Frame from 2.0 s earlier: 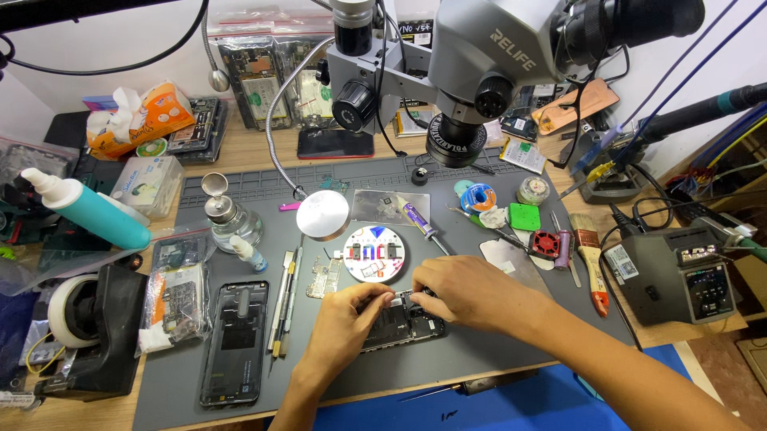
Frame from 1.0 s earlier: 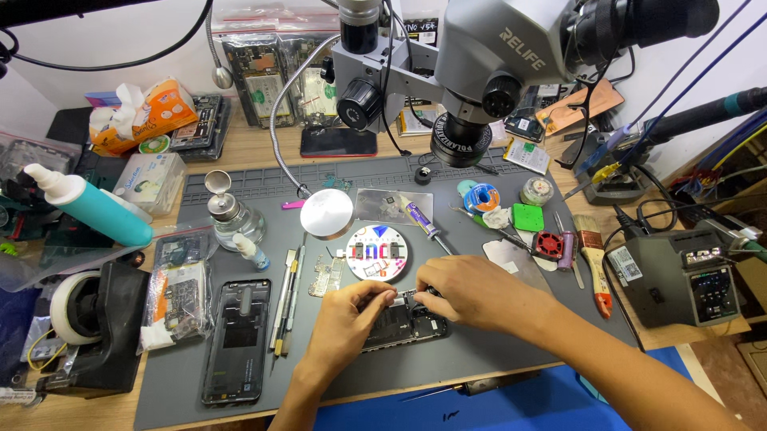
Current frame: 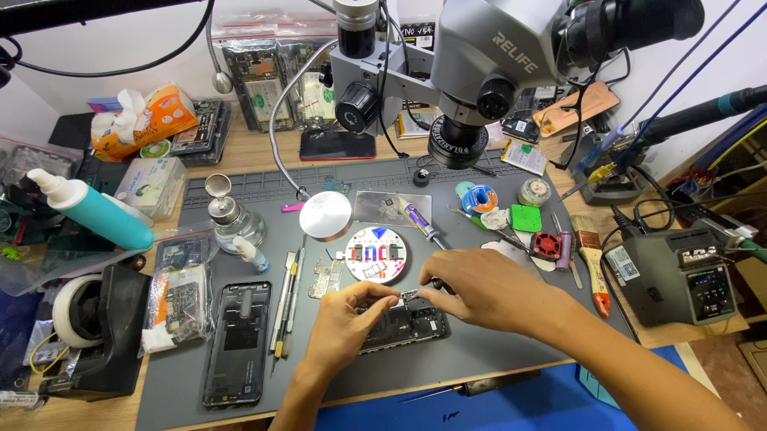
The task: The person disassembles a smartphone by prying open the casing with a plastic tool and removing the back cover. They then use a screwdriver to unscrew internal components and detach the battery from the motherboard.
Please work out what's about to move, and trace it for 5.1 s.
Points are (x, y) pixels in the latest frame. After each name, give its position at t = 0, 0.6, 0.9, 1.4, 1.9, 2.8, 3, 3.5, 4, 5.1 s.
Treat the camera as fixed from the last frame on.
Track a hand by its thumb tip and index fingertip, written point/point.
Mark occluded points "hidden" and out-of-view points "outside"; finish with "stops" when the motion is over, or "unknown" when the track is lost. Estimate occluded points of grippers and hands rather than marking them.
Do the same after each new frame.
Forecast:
left hand: (396, 301)/(401, 296) (396, 309)/(397, 307) (391, 303)/(393, 302) (323, 293)/(323, 289) (245, 332)/(250, 334) (230, 339)/(237, 336) (266, 328)/(268, 315) (382, 327)/(384, 319) (411, 341)/(411, 318) (404, 345)/(408, 337)
right hand: (423, 297)/(429, 288) (437, 303)/(444, 297) (449, 310)/(456, 304) (443, 315)/(461, 308) (448, 315)/(470, 308) (440, 332)/(447, 300) (451, 324)/(426, 297) (436, 325)/(440, 285) (441, 319)/(445, 314) (422, 329)/(438, 324)

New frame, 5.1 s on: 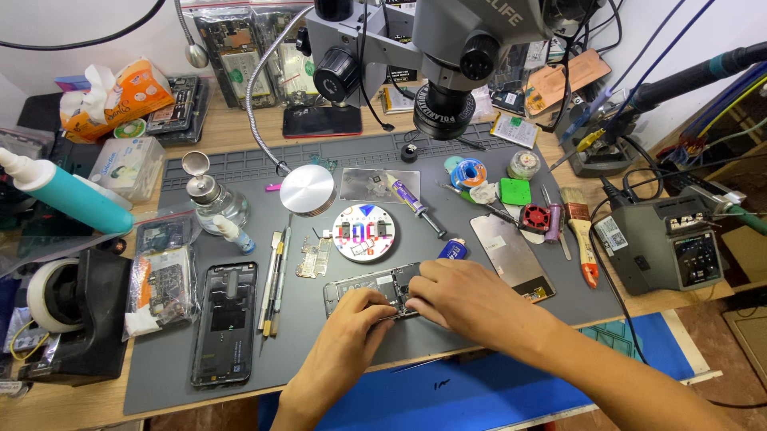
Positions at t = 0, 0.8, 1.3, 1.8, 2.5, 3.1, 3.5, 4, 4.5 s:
small silver metal bracket: (409, 305) (409, 305) (409, 305) (393, 315) (229, 326) (227, 337) stops
left hand: (393, 322)/(397, 314) (393, 323)/(398, 312) (394, 321)/(399, 308) (393, 314)/(386, 316) (220, 333)/(232, 327) (223, 330)/(229, 328) (278, 316)/(282, 302) (411, 320)/(413, 312) (419, 323)/(413, 311)
right hand: (411, 305)/(426, 300) (404, 298)/(412, 293) (415, 303)/(420, 299) (433, 295)/(437, 290) (434, 297)/(444, 294) (431, 293)/(451, 289) (467, 299)/(438, 305) (451, 316)/(415, 293) (431, 304)/(435, 298)

